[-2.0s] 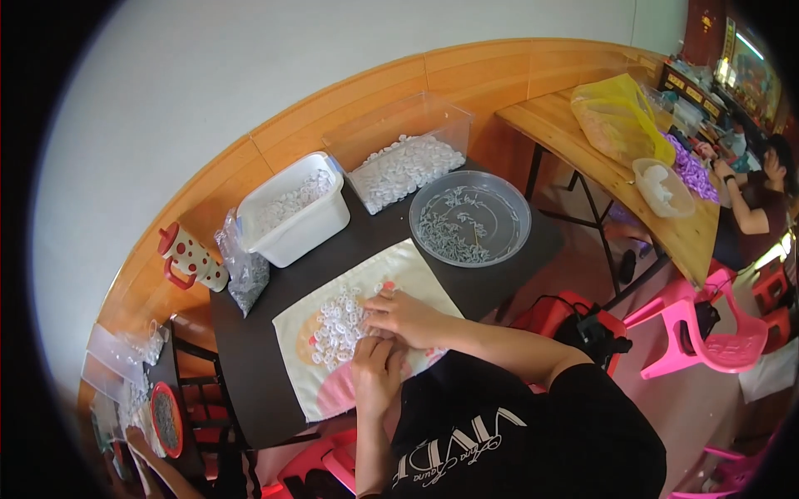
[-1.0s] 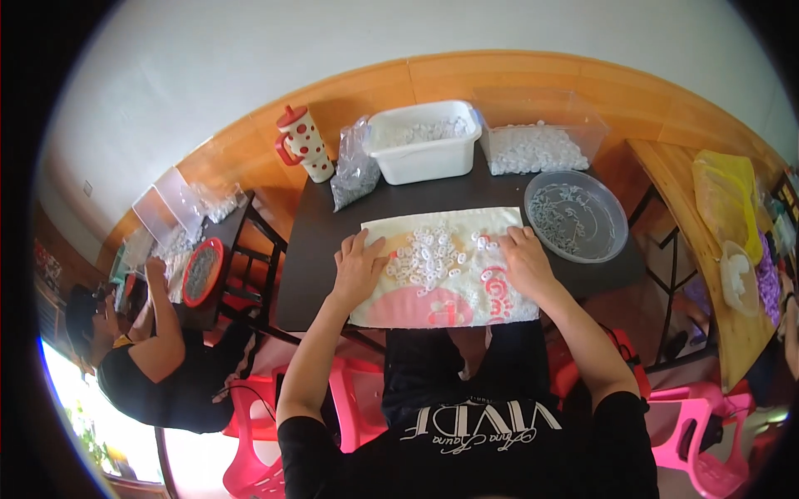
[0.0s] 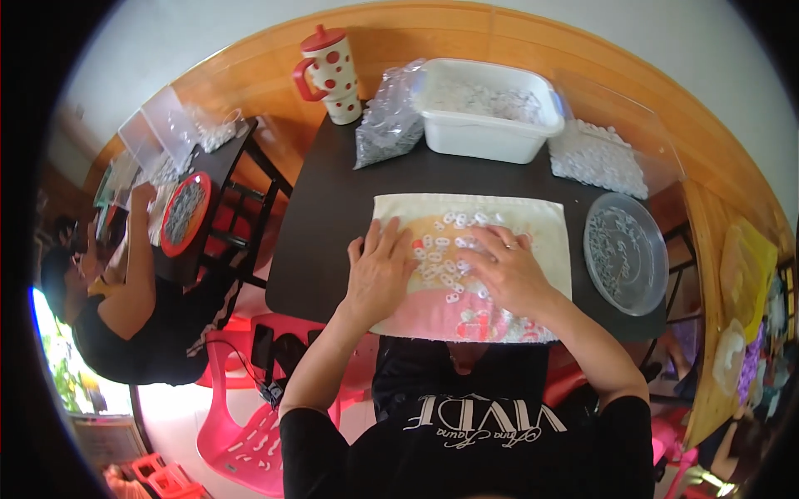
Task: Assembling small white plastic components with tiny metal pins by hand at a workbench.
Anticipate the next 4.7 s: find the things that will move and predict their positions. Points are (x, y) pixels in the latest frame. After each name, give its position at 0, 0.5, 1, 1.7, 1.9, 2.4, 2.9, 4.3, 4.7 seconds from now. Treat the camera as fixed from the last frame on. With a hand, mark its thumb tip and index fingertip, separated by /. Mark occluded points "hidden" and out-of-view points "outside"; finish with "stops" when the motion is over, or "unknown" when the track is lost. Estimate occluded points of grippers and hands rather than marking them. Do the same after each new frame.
pile of white plastic pieces: (454, 253) (471, 250) (460, 253) (459, 249) (466, 250) (480, 244) (471, 265) (482, 243) (482, 243)
left hand: (408, 263)/(406, 232) (398, 263)/(359, 216) (385, 249)/(339, 211) unknown
right hand: (475, 276)/(463, 257) (450, 277)/(437, 260) (479, 232)/(474, 227) (487, 216)/(487, 214) (495, 218)/(494, 216) (447, 285)/(429, 268) (456, 255)/(437, 238) (607, 257)/(600, 248) (602, 264)/(601, 258)

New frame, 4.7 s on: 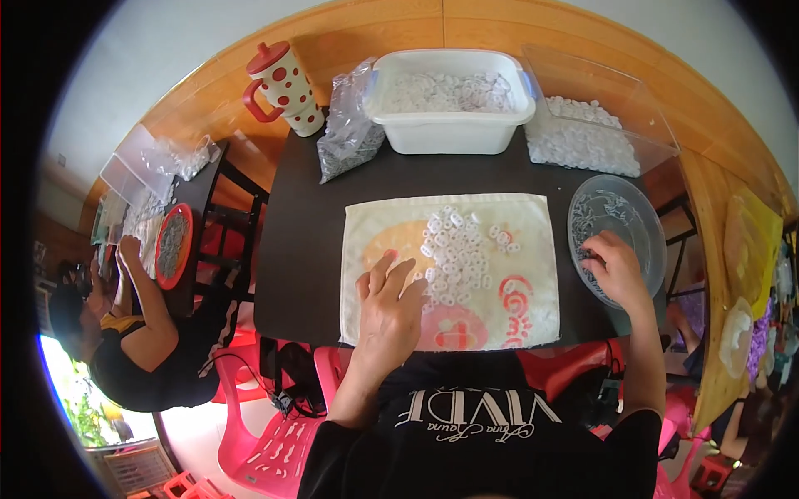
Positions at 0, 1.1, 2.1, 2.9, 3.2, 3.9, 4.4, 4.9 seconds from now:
small white plastic insert: hidden hidden (457, 308) (472, 302) (472, 305) (464, 309) stops
tiny metal pin: hidden hidden hidden (604, 220) (478, 293) (459, 301) stops
left hand: (417, 298)/(421, 284) (401, 298)/(402, 281) (453, 303)/(456, 299) (461, 306)/(464, 283) (462, 309)/(464, 285) (455, 311)/(456, 290) (452, 311)/(453, 290) (451, 310)/(448, 289)
right hand: (592, 255)/(591, 249) (446, 320)/(435, 305) (560, 264)/(557, 257) (609, 232)/(604, 226) (495, 300)/(492, 297) (475, 304)/(470, 300) (470, 302)/(468, 299) (463, 303)/(466, 301)

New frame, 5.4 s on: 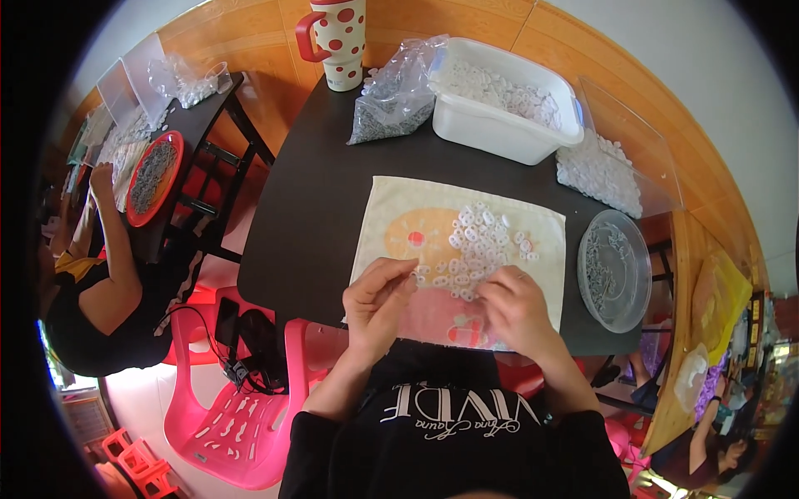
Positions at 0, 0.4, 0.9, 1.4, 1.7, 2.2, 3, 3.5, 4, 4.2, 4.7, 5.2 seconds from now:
small white plastic insert: (413, 279) (423, 284) (461, 300) (478, 306) (483, 308) (481, 309) (485, 315) (495, 322) (500, 321) (500, 322) hidden hidden
white oval two-hole plastic shell: hidden (467, 294) (485, 294) (502, 292) (499, 296) (495, 299) (499, 310) stops
left hand: (410, 284)/(415, 263) (419, 288)/(424, 268) (453, 304)/(462, 284) (469, 311)/(479, 290) (472, 312)/(483, 292) (472, 314)/(483, 294) (486, 320)/(491, 300) (487, 317)/(499, 298) (488, 321)/(499, 303) (488, 321)/(499, 300) (489, 326)/(496, 290) (485, 317)/(499, 294)
right hand: (490, 298)/(485, 290) (481, 310)/(472, 301) (485, 305)/(484, 290) (506, 295)/(499, 287) (506, 297)/(500, 287) (500, 303)/(497, 292) (496, 322)/(500, 302) (501, 327)/(503, 308) (504, 329)/(510, 302) (504, 331)/(508, 304) (502, 332)/(503, 310) (505, 326)/(502, 308)

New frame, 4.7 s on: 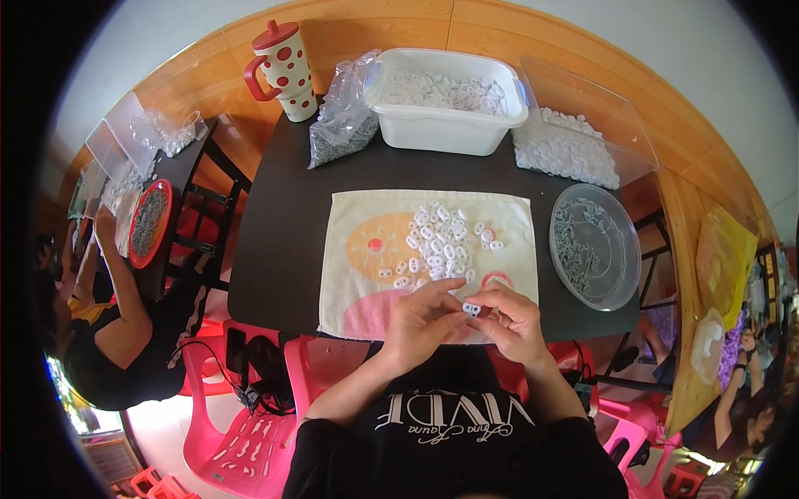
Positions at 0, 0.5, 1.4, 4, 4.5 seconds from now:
left hand: (460, 319)/(462, 282) (458, 311)/(469, 287) (457, 316)/(468, 300) (464, 321)/(474, 295) (451, 321)/(463, 310)
right hand: (475, 323)/(469, 301) (482, 318)/(472, 299) (481, 317)/(475, 307) (477, 309)/(474, 307) (482, 324)/(476, 320)

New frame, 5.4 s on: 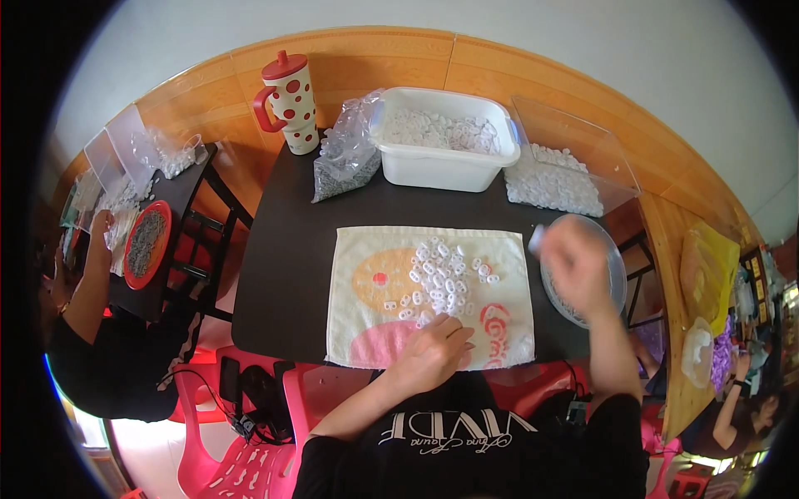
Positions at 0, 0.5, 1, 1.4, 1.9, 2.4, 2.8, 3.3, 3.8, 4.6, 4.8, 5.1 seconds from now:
small white plastic insert: hidden hidden (465, 317) (461, 327) (465, 324) (479, 327) (465, 318) (446, 307) (426, 295) (452, 293) (458, 295) (461, 299)
left hand: (465, 349)/(470, 332) (468, 350)/(473, 334) (459, 333)/(466, 308) (458, 331)/(466, 321) (459, 328)/(465, 317) (472, 332)/(477, 322) (464, 345)/(474, 330) (384, 308)/(390, 295) (421, 302)/(423, 288) (447, 300)/(451, 289) (453, 305)/(457, 295) (454, 309)/(459, 299)
right hand: (548, 243)/(548, 244) (487, 263)/(483, 255) (469, 321)/(469, 318) (580, 284)/(582, 269) (572, 284)/(574, 281) (575, 274)/(578, 276) (571, 275)/(575, 279) (580, 274)/(579, 274) (578, 273)/(577, 274) (587, 269)/(584, 265) (588, 271)/(584, 270) (584, 272)/(582, 272)

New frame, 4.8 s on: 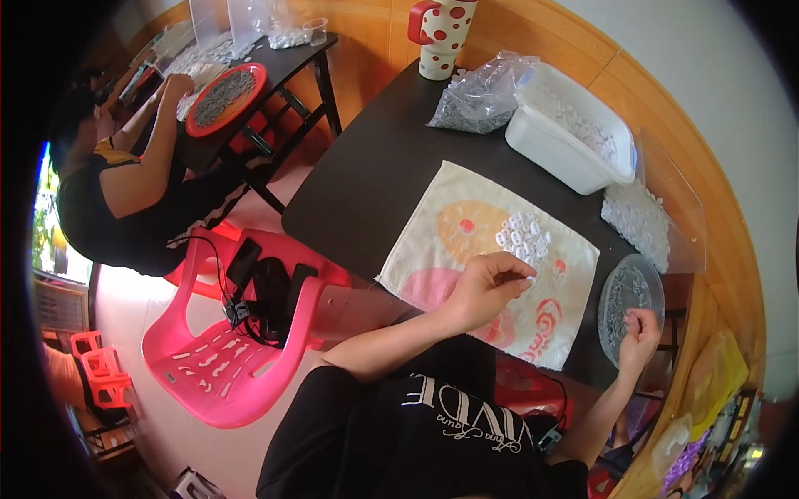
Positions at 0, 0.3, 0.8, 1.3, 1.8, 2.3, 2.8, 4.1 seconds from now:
small white plastic insert: (532, 277) (532, 282) (520, 276) (489, 231) (455, 186) (422, 146) hidden hidden
left hand: (523, 283)/(531, 276) (521, 288)/(530, 281) (512, 281)/(519, 275) (472, 196)/(477, 178) (436, 155)/(440, 144) (443, 164)/(424, 139) (466, 185)/(410, 133) (481, 278)/(481, 275)
right hand: (635, 315)/(632, 312) (630, 314)/(629, 313) (624, 304)/(624, 303) (638, 307)/(641, 302) (647, 306)/(650, 301) (646, 310)/(651, 301) (569, 316)/(575, 301) (629, 324)/(634, 322)

